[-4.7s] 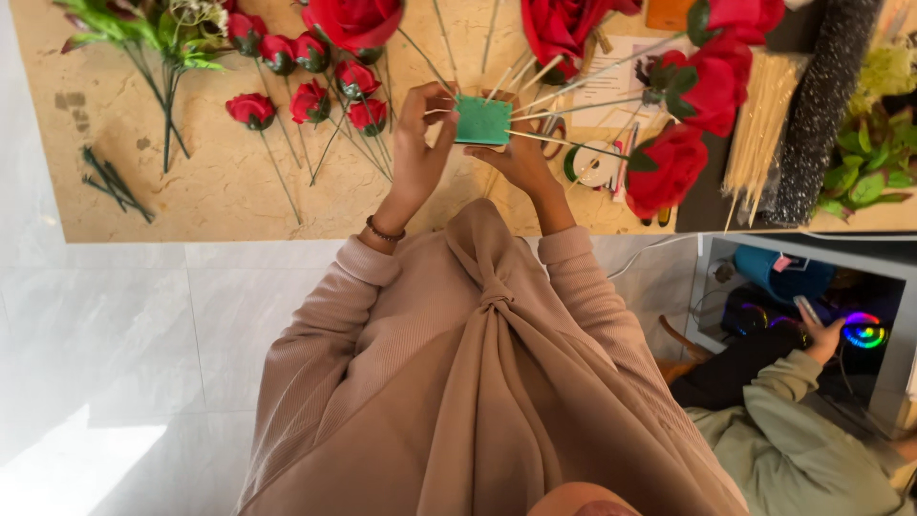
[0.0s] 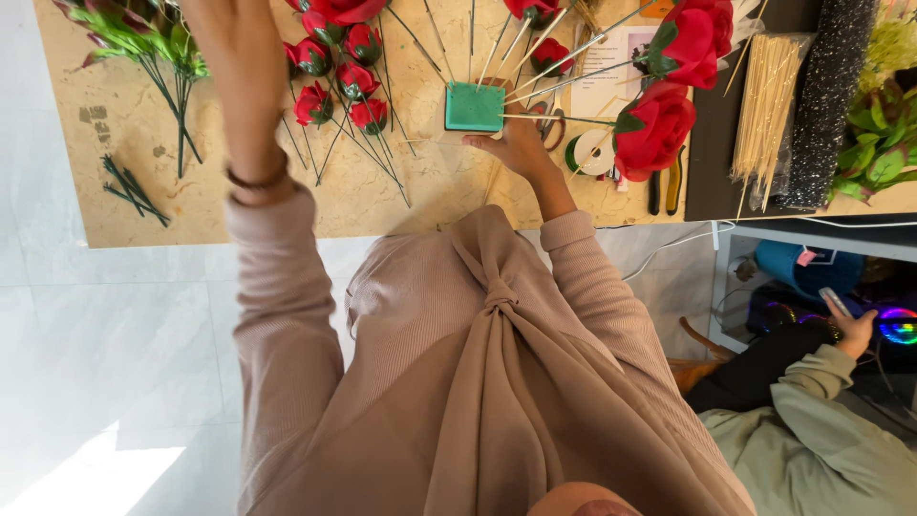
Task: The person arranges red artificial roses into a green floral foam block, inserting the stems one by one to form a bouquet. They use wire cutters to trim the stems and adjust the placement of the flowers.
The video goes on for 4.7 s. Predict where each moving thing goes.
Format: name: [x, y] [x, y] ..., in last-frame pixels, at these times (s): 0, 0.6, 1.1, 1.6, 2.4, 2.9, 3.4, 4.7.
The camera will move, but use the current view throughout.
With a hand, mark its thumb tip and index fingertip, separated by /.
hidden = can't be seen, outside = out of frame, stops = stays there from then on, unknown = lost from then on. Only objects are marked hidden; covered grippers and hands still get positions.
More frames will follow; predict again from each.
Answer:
green floral foam block: [474, 107] [472, 112] [472, 113] [471, 111] [471, 111] [472, 110] [476, 111] [491, 116]
large red rose on skewer stem: [652, 130] [652, 130] [652, 130] [652, 130] [652, 130] [652, 130] [652, 130] [698, 89]
large red rose on skewer stem: [341, 7] [354, 8] [355, 16] [362, 13] [349, 12] [349, 46] stops
left hand: outside/[219, 10] [422, 73]/[437, 59] [405, 53]/[419, 33] [409, 41]/[407, 52] [409, 43]/[405, 42] [467, 122]/[426, 60] [483, 133]/[464, 93] [501, 136]/[475, 100]
right hand: [456, 140]/[474, 85] [453, 144]/[473, 92] [455, 144]/[466, 101] [455, 143]/[462, 108] [454, 143]/[468, 96] [452, 142]/[478, 81] [451, 145]/[511, 143] [531, 116]/[526, 108]

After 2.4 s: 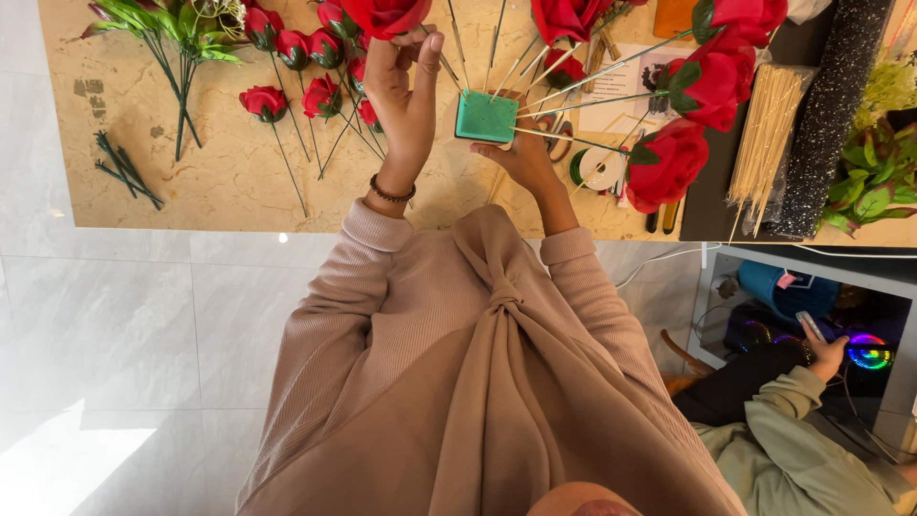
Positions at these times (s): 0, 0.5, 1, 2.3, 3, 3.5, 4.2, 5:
green floral foam block: [486, 118] [489, 117] [491, 118] [506, 125] [509, 132] [513, 138] stops
large red rose on skewer stem: [665, 166] [665, 166] [665, 166] [721, 121] [748, 146] [867, 153] [798, 135] [862, 163]
large red rose on skewer stem: [384, 14] [432, 103] stops
left hand: [436, 48]/[432, 46] [484, 130]/[448, 64] [497, 141]/[482, 99] [515, 145]/[492, 107] [519, 150]/[493, 108] [522, 160]/[497, 114] [522, 161]/[495, 112] [526, 162]/[501, 119]
right hand: [466, 148]/[484, 101] [465, 147]/[496, 88] [462, 149]/[523, 153] [548, 129]/[543, 120] [574, 132]/[561, 133] [654, 143]/[633, 136] [664, 140]/[648, 136] [630, 145]/[618, 137]

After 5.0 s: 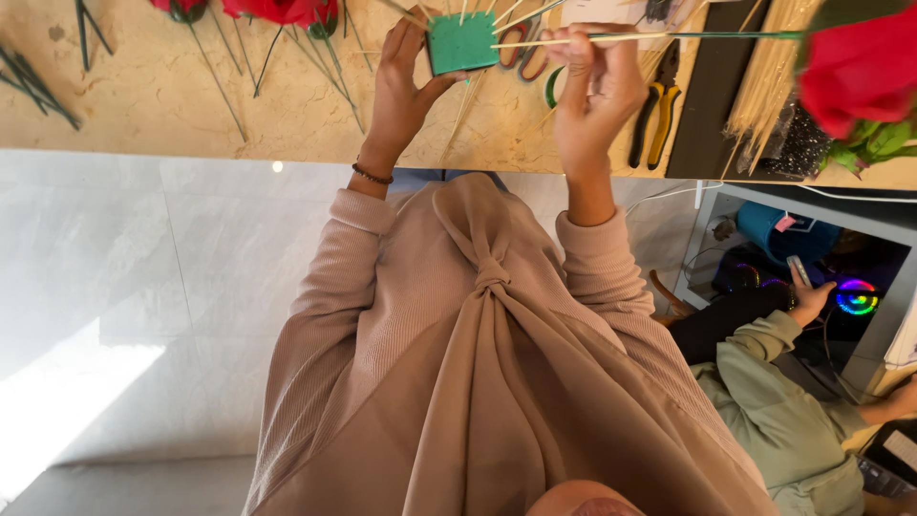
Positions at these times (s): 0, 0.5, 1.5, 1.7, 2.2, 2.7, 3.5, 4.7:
large red rose on skewer stem: [857, 69] [691, 60] [686, 52] [691, 47] [688, 64] [655, 126] stops
large red rose on skewer stem: hidden hidden hidden hidden hidden hidden [373, 40] [378, 199]
left hand: [475, 75]/[444, 17] [478, 73]/[451, 18] [478, 75]/[451, 18] [479, 75]/[450, 17] [482, 74]/[453, 16] [480, 81]/[451, 18] [466, 72]/[470, 61] [410, 85]/[397, 16]
right hand: [583, 49]/[573, 39] [528, 48]/[514, 50] [526, 51]/[511, 52] [523, 51]/[511, 52] [519, 65]/[530, 36] [616, 36]/[599, 57] [471, 130]/[455, 121] [450, 75]/[494, 6]

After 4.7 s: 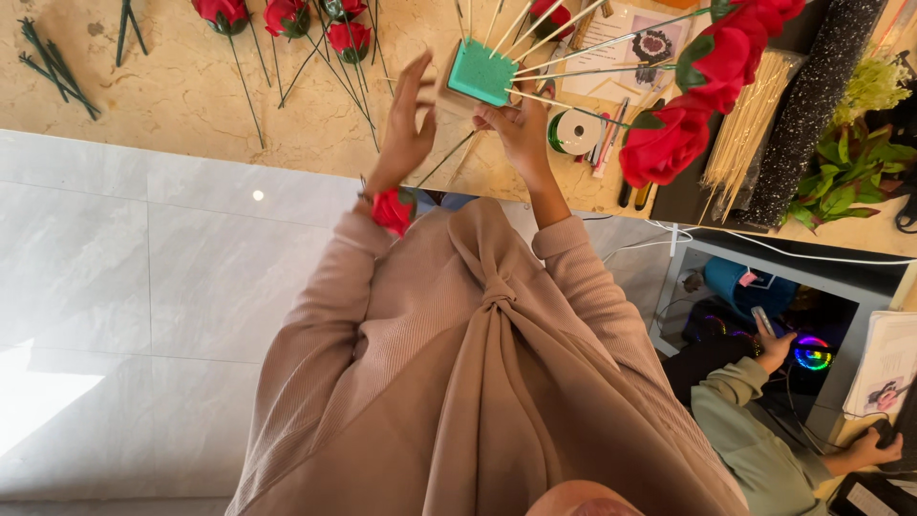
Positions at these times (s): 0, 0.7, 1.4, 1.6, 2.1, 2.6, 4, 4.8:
large red rose on skewer stem: [393, 211] [233, 68] hidden hidden hidden hidden outside [397, 10]
left hand: [436, 110]/[436, 47] [381, 115]/[391, 117] [344, 64]/[357, 82] [341, 71]/[371, 92] [348, 67]/[373, 86] [387, 32]/[381, 48] [411, 26]/[417, 46] [419, 31]/[425, 42]
right hand: [473, 104]/[515, 51] [469, 107]/[518, 53] [467, 106]/[507, 65] [467, 108]/[511, 62] [467, 107]/[507, 60] [468, 106]/[511, 57] [469, 112]/[498, 67] [471, 106]/[504, 60]

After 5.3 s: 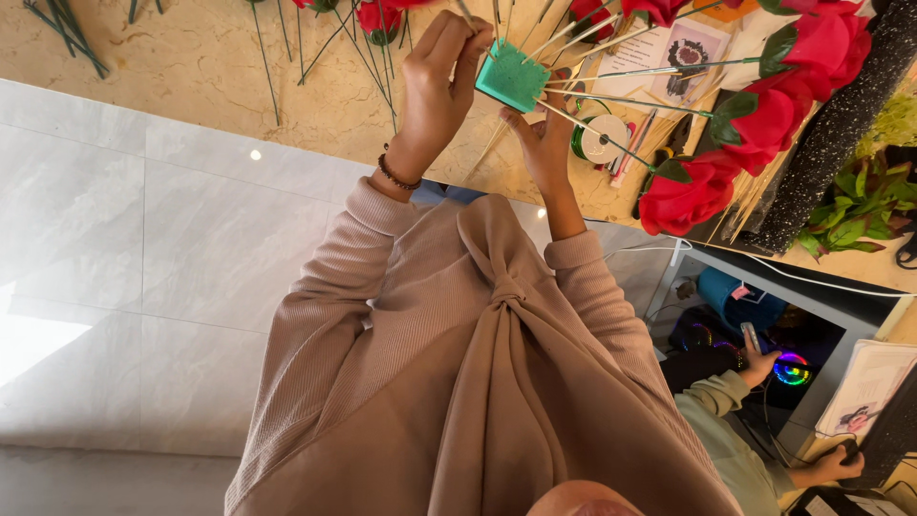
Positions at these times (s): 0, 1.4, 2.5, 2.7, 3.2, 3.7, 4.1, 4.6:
large red rose on skewer stem: [464, 11] outside [443, 9] [455, 6] outside [459, 4] [451, 22] [449, 20]
left hand: [484, 40]/[488, 50] [494, 59]/[500, 39] [491, 61]/[489, 46] [494, 62]/[492, 36] [497, 57]/[496, 26] [494, 58]/[498, 46] stops

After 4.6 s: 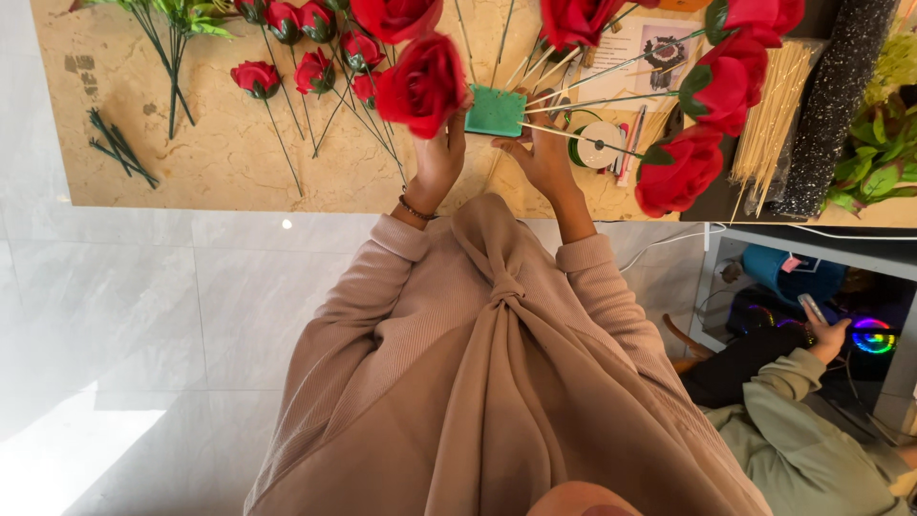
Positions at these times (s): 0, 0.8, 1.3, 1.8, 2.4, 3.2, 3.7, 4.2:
large red rose on skewer stem: [421, 85] [436, 103] [439, 115] [439, 115] [439, 115] [439, 115] hidden hidden
large red rose on skewer stem: [556, 46] [556, 46] [556, 46] [556, 44] [556, 41] [784, 26] outside [748, 54]
left hand: [472, 104]/[474, 90] [496, 130]/[463, 101] [515, 139]/[494, 88] [513, 139]/[498, 90] [506, 141]/[477, 88] [502, 139]/[470, 86] [502, 125]/[478, 76] [503, 132]/[478, 89]
right hand: [489, 144]/[517, 90] [494, 149]/[517, 78] [520, 134]/[534, 111] [543, 111]/[543, 118] [526, 95]/[544, 93] [755, 107]/[729, 87] [707, 194]/[741, 215] [567, 89]/[577, 93]

